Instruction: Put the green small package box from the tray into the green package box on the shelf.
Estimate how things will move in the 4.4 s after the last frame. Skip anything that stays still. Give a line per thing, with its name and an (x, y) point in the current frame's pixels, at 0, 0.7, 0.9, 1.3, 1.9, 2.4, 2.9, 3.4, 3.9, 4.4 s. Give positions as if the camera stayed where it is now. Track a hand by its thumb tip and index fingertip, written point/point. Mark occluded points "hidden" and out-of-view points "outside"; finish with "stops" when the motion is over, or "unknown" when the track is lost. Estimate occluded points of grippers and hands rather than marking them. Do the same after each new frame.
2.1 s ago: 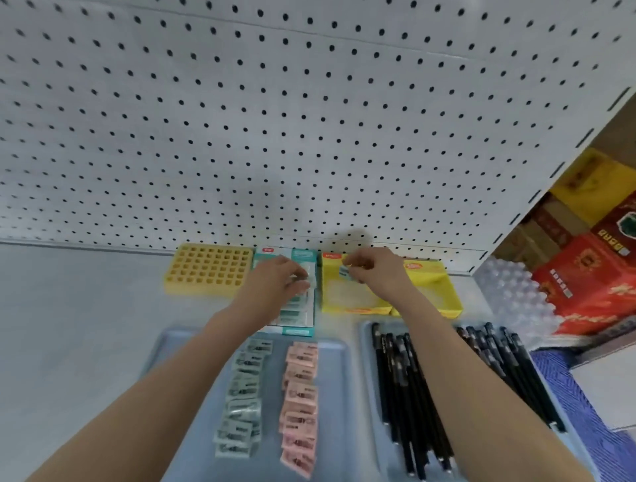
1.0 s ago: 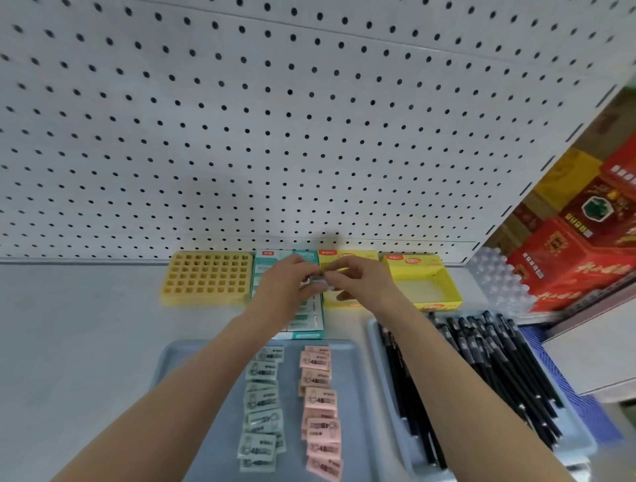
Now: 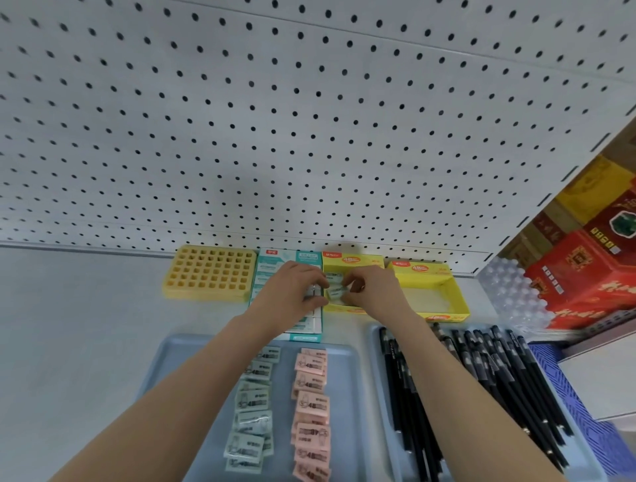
small green eraser box: hidden hidden hidden (265, 353) (344, 297) (333, 294) (337, 299) stops
small green eraser box: hidden hidden hidden hidden (290, 302) (309, 284) (326, 276) (361, 274) (358, 282) (351, 281)
left hand: (329, 296)/(329, 281) (262, 354)/(263, 349) (258, 399)/(254, 387) (254, 401)/(249, 391) (298, 305)/(295, 298) (307, 285)/(311, 278) (322, 276)/(327, 269) (325, 285)/(328, 273) (327, 290)/(328, 272) (335, 298)/(329, 270)
right hand: (340, 297)/(344, 286) (297, 344)/(292, 341) (261, 362)/(262, 353) (270, 351)/(271, 333) (350, 291)/(348, 286) (339, 298)/(338, 296) (342, 291)/(337, 283) (374, 273)/(371, 269) (361, 283)/(366, 279) (368, 282)/(353, 278)

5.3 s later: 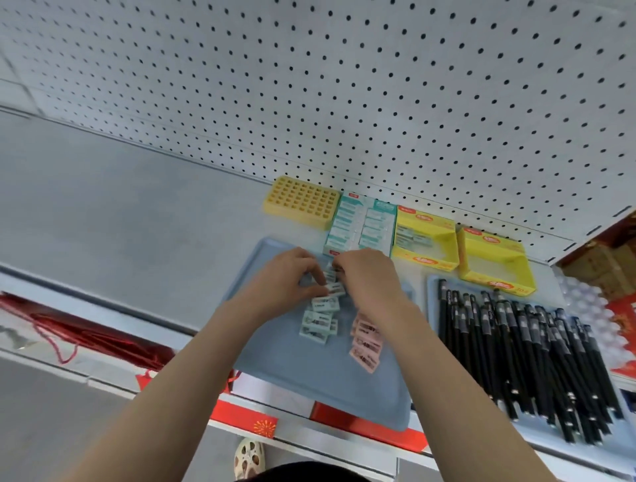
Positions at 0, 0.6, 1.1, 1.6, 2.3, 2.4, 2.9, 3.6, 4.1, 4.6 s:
small green eraser box: hidden (350, 249) (436, 239) (425, 247) hidden hidden hidden hidden hidden hidden
small green eraser box: hidden hidden (342, 248) (389, 229) (403, 227) (411, 227) (435, 247) hidden hidden hidden
small green eraser box: hidden hidden hidden hidden (396, 219) (394, 220) (395, 230) (401, 228) (428, 232) (416, 236)
left hand: (327, 293)/(322, 286) (334, 294)/(331, 276) (349, 258)/(351, 249) (393, 233)/(404, 225) (412, 240)/(410, 218) (406, 236)/(411, 218) (388, 226)/(405, 224) (395, 227)/(402, 219) (393, 239)/(399, 234) (391, 239)/(399, 234)
right hand: (349, 271)/(345, 276) (346, 250)/(352, 250) (440, 244)/(438, 229) (434, 248)/(428, 239) (412, 229)/(410, 228) (421, 229)/(420, 228) (441, 244)/(430, 241) (433, 235)/(429, 236) (442, 232)/(435, 227) (415, 242)/(417, 233)

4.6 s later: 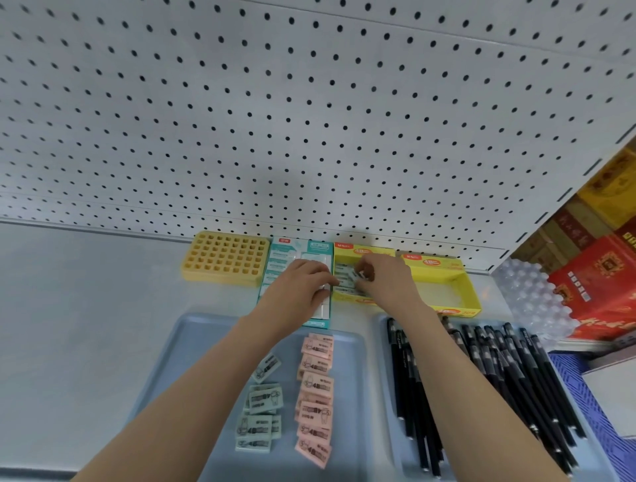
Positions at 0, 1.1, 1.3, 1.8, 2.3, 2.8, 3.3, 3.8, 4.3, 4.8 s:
small green eraser box: hidden hidden hidden hidden (276, 353) (320, 306) (386, 284) (351, 279) hidden hidden
bunch of small green eraser boxes: (259, 418) (259, 418) (259, 418) (259, 418) (267, 404) (270, 353) (295, 289) (304, 263) (324, 262) (316, 263)
left hand: (328, 286)/(337, 278) (254, 367)/(250, 355) (228, 367)/(231, 353) (237, 394)/(240, 385) (288, 427)/(268, 362) (268, 361)/(272, 335) (303, 294)/(302, 276) (318, 267)/(308, 262) (338, 267)/(335, 265) (331, 269)/(323, 270)
right hand: (356, 282)/(357, 271) (292, 345)/(281, 337) (274, 376)/(268, 363) (258, 402)/(263, 380) (284, 343)/(282, 343) (318, 310)/(313, 304) (393, 286)/(393, 279) (347, 281)/(350, 272) (340, 254)/(336, 250) (374, 264)/(374, 250)

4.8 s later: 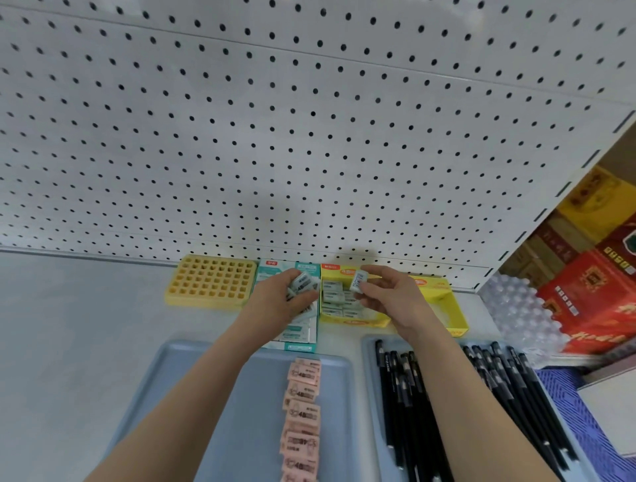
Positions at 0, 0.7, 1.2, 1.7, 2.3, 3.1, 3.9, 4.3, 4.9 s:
bunch of small green eraser boxes: (302, 286) (306, 282) (313, 286) (306, 286) (303, 291) (308, 302) (292, 294) (296, 289) (295, 290)
small green eraser box: (359, 281) (359, 298) hidden hidden hidden hidden hidden hidden hidden
small green eraser box: hidden hidden (327, 283) (368, 287) (349, 309) hidden hidden hidden hidden
small green eraser box: hidden hidden hidden hidden hidden (334, 291) (335, 305) hidden hidden
small green eraser box: hidden hidden hidden hidden hidden hidden hidden (326, 300) (351, 298)
left hand: (317, 292)/(309, 293) (319, 289)/(311, 288) (326, 293)/(321, 290) (319, 290)/(314, 284) (314, 297)/(313, 290) (325, 302)/(324, 268) (301, 295)/(301, 278) (310, 293)/(312, 280) (302, 292)/(300, 276)
right hand: (360, 285)/(361, 271) (364, 303)/(358, 296) (340, 283)/(329, 281) (371, 285)/(370, 283) (356, 314)/(348, 302) (337, 289)/(338, 286) (335, 308)/(335, 305) (332, 296)/(331, 290) (372, 295)/(360, 285)

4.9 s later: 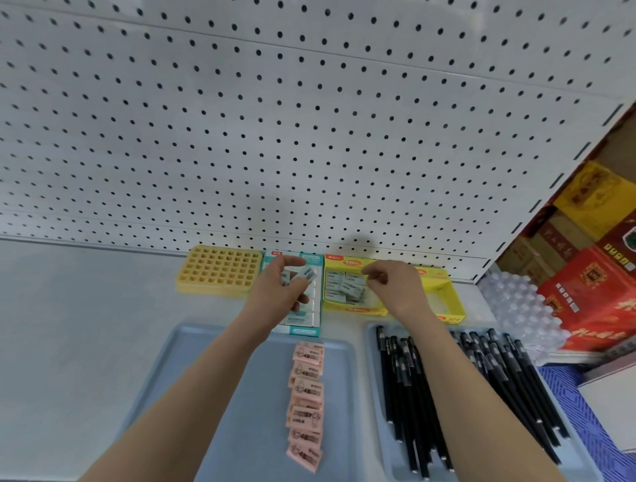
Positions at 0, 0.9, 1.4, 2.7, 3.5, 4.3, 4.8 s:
small green eraser box: (353, 286) (355, 299) hidden hidden hidden hidden hidden
left hand: (307, 279)/(305, 264) (314, 278)/(307, 260) (320, 283)/(320, 275) (309, 272)/(308, 254) (315, 275)/(312, 254) (308, 277)/(317, 268) (303, 269)/(308, 249)
right hand: (373, 283)/(362, 274) (364, 304)/(358, 297) (365, 289)/(362, 284) (339, 279)/(341, 275) (340, 284)/(348, 277) (348, 271)/(334, 259) (344, 299)/(338, 285)

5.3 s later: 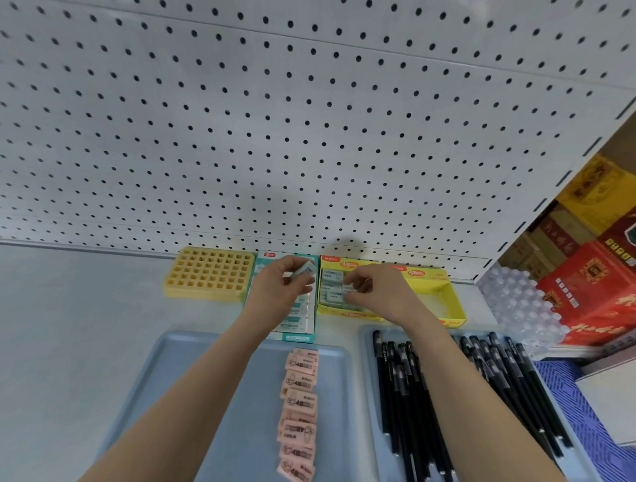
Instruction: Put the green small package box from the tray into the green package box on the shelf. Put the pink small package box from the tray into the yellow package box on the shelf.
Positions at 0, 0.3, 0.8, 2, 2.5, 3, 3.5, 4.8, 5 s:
small green eraser box: (347, 290) (333, 289) hidden hidden hidden hidden hidden hidden hidden
small green eraser box: (304, 269) (309, 275) (329, 271) (341, 299) (353, 296) (349, 295) hidden hidden hidden
left hand: (310, 272)/(312, 265) (304, 277)/(308, 267) (319, 275)/(321, 269) (317, 306)/(324, 290) (330, 295)/(333, 286) (328, 288)/(336, 273) (294, 314)/(303, 302) outside/(312, 411) (304, 474)/(300, 408)
right hand: (347, 297)/(344, 284) (334, 290)/(336, 284) (335, 278)/(337, 270) (357, 295)/(349, 288) (364, 302)/(359, 290) (362, 283)/(355, 277) (340, 321)/(332, 317) (330, 407)/(344, 411) (329, 401)/(341, 403)

